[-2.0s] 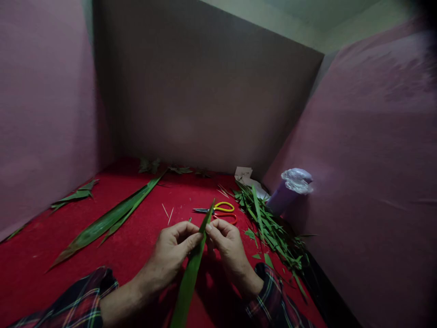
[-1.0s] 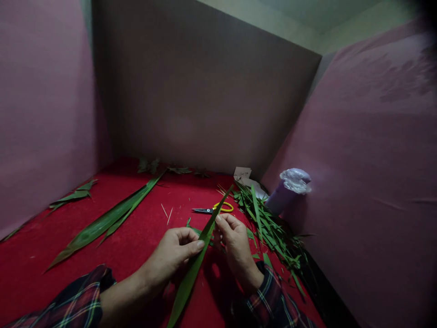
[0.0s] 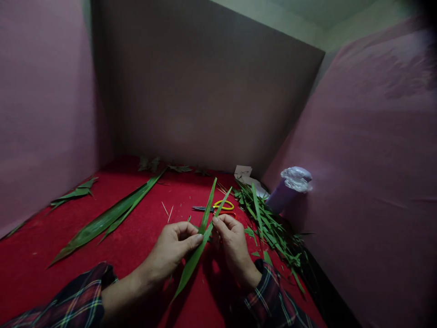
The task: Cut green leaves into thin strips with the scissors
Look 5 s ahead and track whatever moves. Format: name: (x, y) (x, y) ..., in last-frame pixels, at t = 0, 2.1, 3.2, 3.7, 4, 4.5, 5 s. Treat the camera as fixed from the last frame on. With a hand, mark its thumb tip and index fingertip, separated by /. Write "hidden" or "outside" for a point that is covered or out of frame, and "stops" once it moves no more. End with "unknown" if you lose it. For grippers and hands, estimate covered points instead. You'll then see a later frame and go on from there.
long narrow green leaf: (203, 241) (214, 227) (203, 242) (190, 236) (183, 212) (195, 217) (198, 214)
right hand: (214, 216)/(218, 229) (220, 220)/(220, 231) (212, 224)/(209, 233) unknown

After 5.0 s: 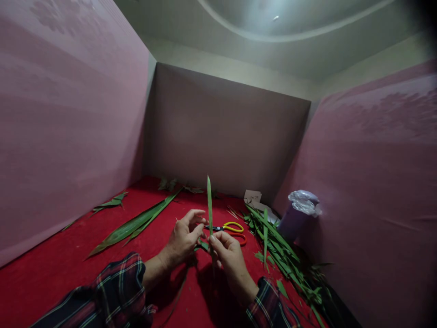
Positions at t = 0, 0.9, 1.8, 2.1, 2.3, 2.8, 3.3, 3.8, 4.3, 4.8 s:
scissors with red and yellow handles: (225, 230) (225, 230) (226, 230) (228, 236) (230, 236) (229, 245) (227, 242) (219, 246) (218, 253) (218, 255)
long narrow green leaf: (211, 224) (204, 219) (199, 209) (196, 206) stops
left hand: (206, 225)/(208, 218) (210, 226)/(204, 234) (207, 224)/(201, 227) (202, 220)/(196, 222) (202, 221)/(197, 223) (202, 220)/(196, 223) (201, 219)/(196, 223) (203, 216)/(198, 222) stops
right hand: (210, 235)/(210, 245) (215, 232)/(208, 247) (231, 235)/(228, 229) (233, 241)/(234, 234) (241, 239)/(237, 223) (235, 245)/(236, 240) (235, 247)/(230, 236) (209, 255)/(214, 249) (209, 262)/(214, 260) (210, 263)/(215, 261)

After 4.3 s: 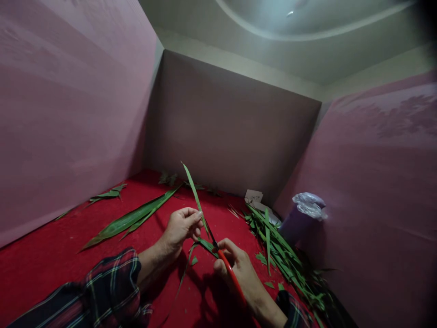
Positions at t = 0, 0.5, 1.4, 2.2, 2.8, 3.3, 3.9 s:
long narrow green leaf: (197, 200) (198, 202) (197, 203) (202, 205) (202, 204) (205, 203) (206, 205)
left hand: (206, 212)/(200, 218) (207, 212)/(200, 218) (207, 213)/(200, 218) (208, 216)/(203, 221) (208, 217)/(204, 222) (211, 219)/(207, 223) (214, 221)/(207, 225)

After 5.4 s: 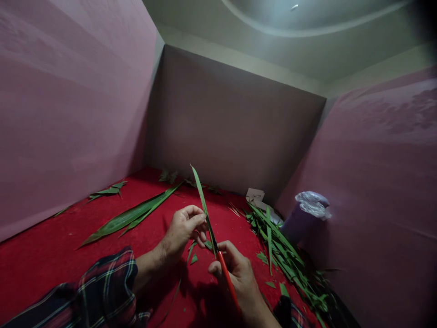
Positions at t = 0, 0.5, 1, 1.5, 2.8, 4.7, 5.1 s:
long narrow green leaf: (204, 205) (206, 204) (207, 206) (205, 208) (208, 213) stops

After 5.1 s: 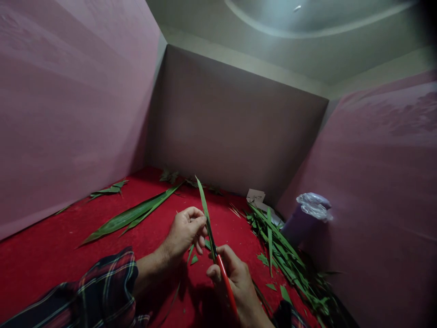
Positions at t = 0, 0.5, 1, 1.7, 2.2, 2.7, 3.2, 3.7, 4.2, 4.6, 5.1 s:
long narrow green leaf: (206, 215) (209, 216) (210, 217) (212, 221) (212, 222) (210, 222) (210, 222) (211, 225) (213, 226) stops
left hand: (210, 216)/(205, 221) (213, 219)/(207, 223) (215, 222)/(208, 226) (217, 228)/(211, 231) (215, 232)/(211, 235) (211, 219)/(207, 224) (212, 218)/(207, 223) (214, 221)/(208, 226) (215, 224)/(209, 229) (217, 229)/(212, 234) (213, 221)/(208, 225)

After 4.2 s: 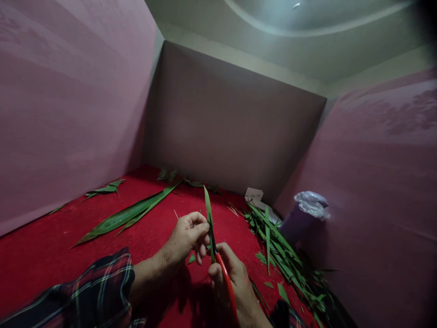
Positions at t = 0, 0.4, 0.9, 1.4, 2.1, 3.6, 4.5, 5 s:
long narrow green leaf: (210, 225) (212, 229) (209, 228) (210, 229) (212, 234) (212, 238) (212, 242) (213, 251)
left hand: (213, 223)/(207, 228) (215, 228)/(209, 233) (210, 220)/(205, 224) (211, 223)/(206, 227) (213, 228)/(208, 231) (213, 231)/(208, 233) (213, 227)/(208, 230) (214, 235)/(209, 238)

